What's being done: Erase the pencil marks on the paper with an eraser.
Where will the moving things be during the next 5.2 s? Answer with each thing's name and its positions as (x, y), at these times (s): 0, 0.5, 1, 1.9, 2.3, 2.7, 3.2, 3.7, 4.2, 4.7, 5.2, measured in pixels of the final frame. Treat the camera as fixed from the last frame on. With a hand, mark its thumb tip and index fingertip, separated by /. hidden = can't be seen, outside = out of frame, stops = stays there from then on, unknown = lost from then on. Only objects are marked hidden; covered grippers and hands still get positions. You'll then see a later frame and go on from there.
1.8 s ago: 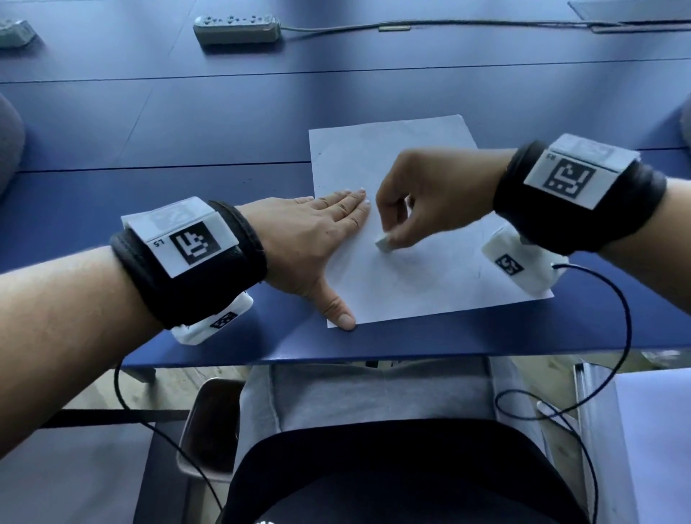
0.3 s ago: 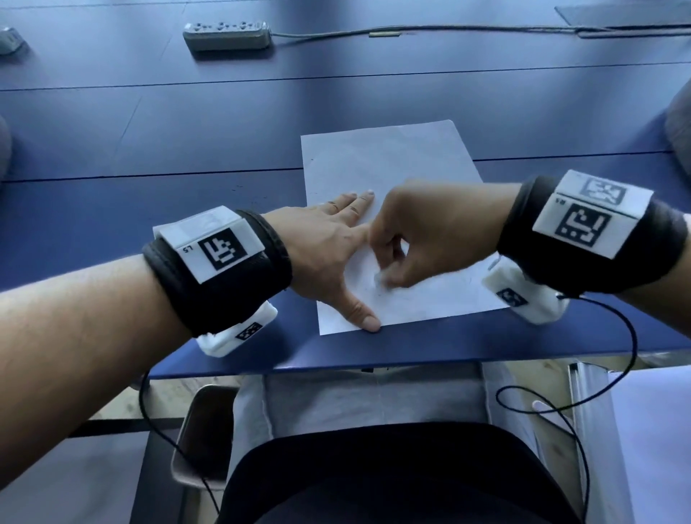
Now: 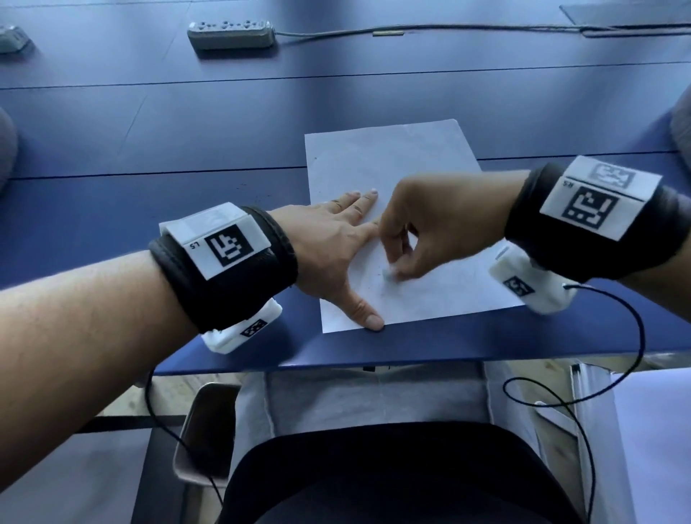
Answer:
small white eraser: (391, 273) (402, 245) (400, 299) (422, 293) (425, 269) (422, 267) (427, 253) (436, 278) (437, 260) (440, 232) (455, 276)
left hand: (383, 330)/(393, 214) (383, 329)/(391, 206) (383, 331)/(393, 211) (382, 332)/(392, 205) (385, 329)/(391, 207) (416, 316)/(418, 209) (415, 323)/(425, 213) stops
right hand: (386, 276)/(397, 271) (395, 248)/(411, 242) (394, 301)/(408, 294) (414, 293)/(428, 284) (416, 272)/(424, 266) (418, 267)/(425, 262) (419, 256)/(428, 250) (427, 280)/(439, 272) (433, 261)/(448, 254) (432, 238)/(447, 234) (445, 275)/(467, 271)

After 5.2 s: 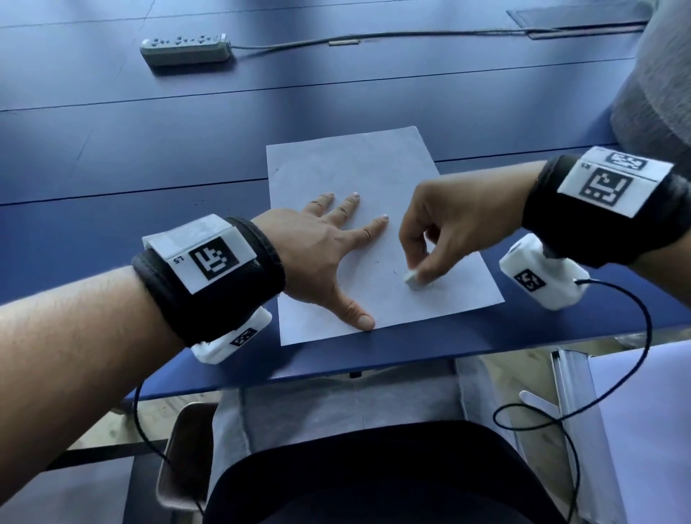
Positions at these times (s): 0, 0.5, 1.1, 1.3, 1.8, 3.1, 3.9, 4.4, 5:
small white eraser: (412, 278) (390, 261) (416, 265) (419, 232) (424, 238) (428, 253) (428, 258) (432, 295) (429, 297)
left hand: (377, 332)/(387, 216) (376, 333)/(386, 220) (403, 316)/(411, 210) (402, 314)/(412, 211) (407, 316)/(416, 211) (406, 322)/(421, 216) stops
right hand: (403, 278)/(423, 271) (385, 259)/(399, 255) (410, 266)/(422, 261) (415, 237)/(425, 234) (416, 243)/(431, 239) (419, 256)/(437, 250) (414, 264)/(429, 258) (423, 291)/(447, 287) (422, 293)/(440, 288)

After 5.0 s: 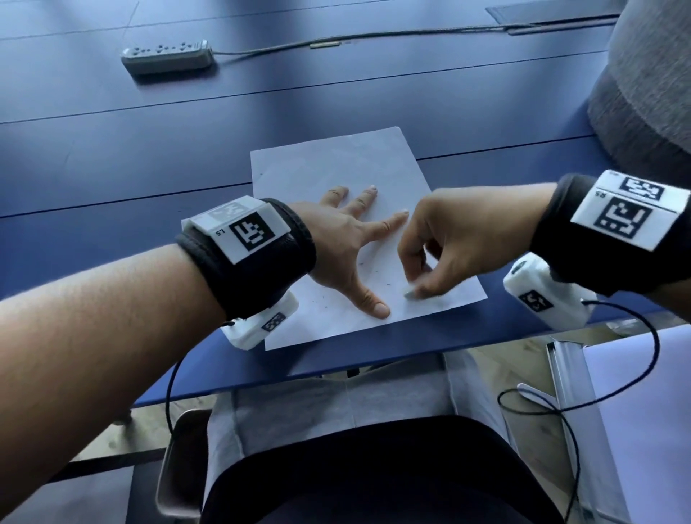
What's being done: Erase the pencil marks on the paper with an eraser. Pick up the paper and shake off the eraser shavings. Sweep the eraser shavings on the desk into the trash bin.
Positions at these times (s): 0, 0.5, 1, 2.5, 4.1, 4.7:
white sheet of paper: (348, 227) (348, 227) (348, 227) (282, 135) hidden (403, 137)
small white eraser: (412, 294) (415, 231) (474, 205) (485, 213) stops
left hand: (392, 319)/(404, 213) (393, 319)/(405, 211) (382, 320)/(365, 207) (73, 119)/(83, 123) unknown
right hand: (406, 290)/(423, 285) (408, 237)/(426, 234) (468, 213)/(499, 206) (425, 143)/(402, 147) unknown

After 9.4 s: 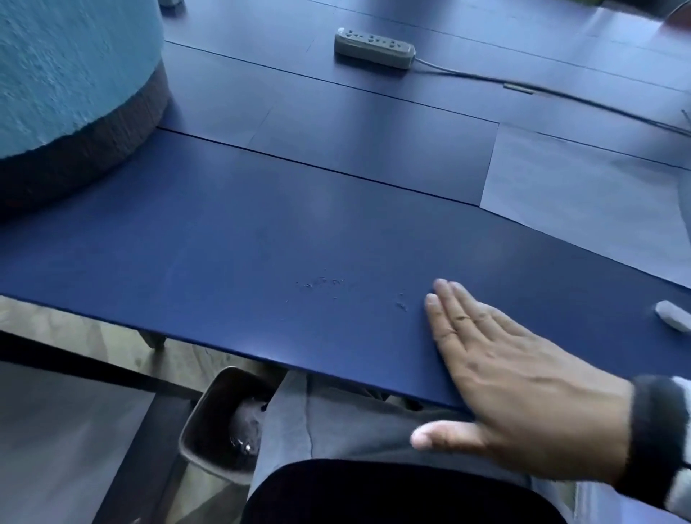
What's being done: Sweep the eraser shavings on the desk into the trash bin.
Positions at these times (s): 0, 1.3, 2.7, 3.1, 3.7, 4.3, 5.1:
small beige trash bin: (232, 425) (232, 425) hidden hidden hidden (221, 389) (216, 392)

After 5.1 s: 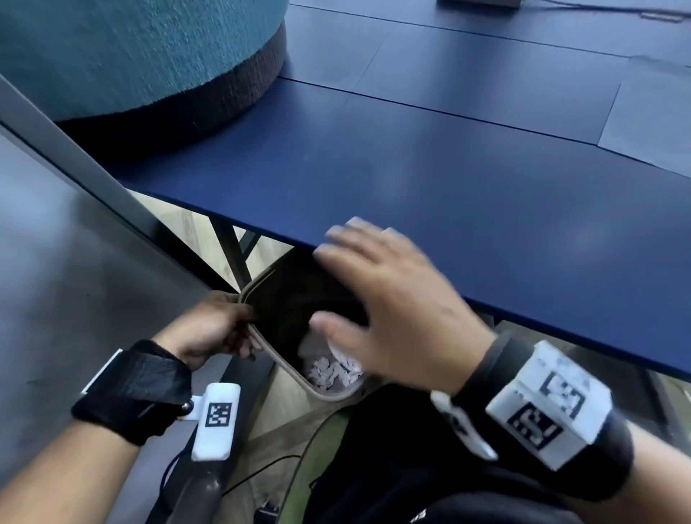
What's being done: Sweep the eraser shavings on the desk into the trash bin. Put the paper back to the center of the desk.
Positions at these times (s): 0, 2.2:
small beige trash bin: (308, 322) (323, 360)

